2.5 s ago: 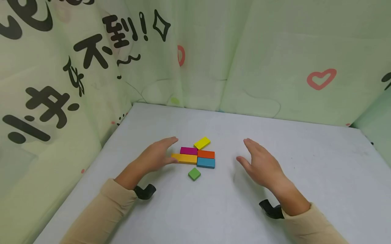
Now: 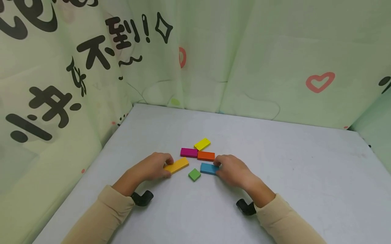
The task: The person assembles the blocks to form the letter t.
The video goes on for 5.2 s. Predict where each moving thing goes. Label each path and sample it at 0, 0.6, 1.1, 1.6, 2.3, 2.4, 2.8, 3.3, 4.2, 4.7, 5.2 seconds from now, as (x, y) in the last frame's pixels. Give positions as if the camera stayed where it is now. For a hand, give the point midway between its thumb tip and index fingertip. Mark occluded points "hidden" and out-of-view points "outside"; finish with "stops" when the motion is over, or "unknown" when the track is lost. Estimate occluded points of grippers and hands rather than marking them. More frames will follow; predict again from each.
long amber block: (176, 166) (176, 166) (175, 170) (179, 173) (183, 175) (183, 175) (183, 175) (183, 176) (182, 177) (182, 183) (182, 185)
blue block: (210, 169) (212, 177) (209, 176) (209, 175) (209, 175) (208, 175) (209, 175) (208, 178) (202, 177) (202, 173) (208, 173)
small green square block: (195, 175) (195, 175) (195, 175) (195, 175) (195, 175) (195, 175) (195, 175) (194, 174) (196, 166) (197, 163) (196, 161)
left hand: (178, 170) (178, 170) (179, 172) (184, 173) (189, 174) (190, 173) (191, 173) (191, 173) (190, 175) (189, 180) (189, 183)
right hand: (219, 167) (221, 176) (219, 177) (218, 176) (218, 175) (218, 175) (217, 176) (216, 177) (211, 176) (210, 172) (217, 172)

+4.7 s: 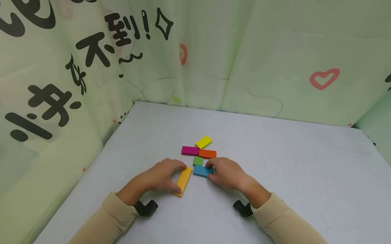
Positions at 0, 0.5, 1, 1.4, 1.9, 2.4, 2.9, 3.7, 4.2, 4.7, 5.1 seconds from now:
long amber block: (183, 182) (183, 184) (186, 185) (191, 186) (193, 186) stops
left hand: (191, 178) (190, 181) (192, 182) (197, 184) (200, 184) (202, 184) (203, 184) (203, 184) (198, 176) (192, 166) (193, 156)

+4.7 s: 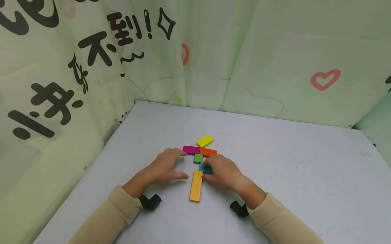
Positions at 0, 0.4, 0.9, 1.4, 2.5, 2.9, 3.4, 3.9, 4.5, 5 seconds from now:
magenta block: (191, 150) (191, 150) (191, 150) (192, 150) (188, 151) (189, 156) (189, 163) (188, 160) (188, 161) (191, 160)
small green square block: (198, 159) (198, 159) (198, 159) (198, 159) (198, 159) (198, 159) (198, 159) (198, 154) (196, 150) (196, 150)
left hand: (193, 165) (194, 156) (196, 148) (197, 148) (194, 150) (194, 156) (194, 161) (194, 159) stops

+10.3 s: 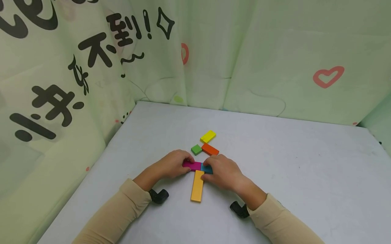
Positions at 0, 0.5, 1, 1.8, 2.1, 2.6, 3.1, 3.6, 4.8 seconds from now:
left hand: (198, 166) (198, 167) (201, 171) stops
right hand: (208, 171) (208, 171) (208, 171) (215, 157) (217, 155) (218, 154) (218, 152) (214, 151) (210, 152)

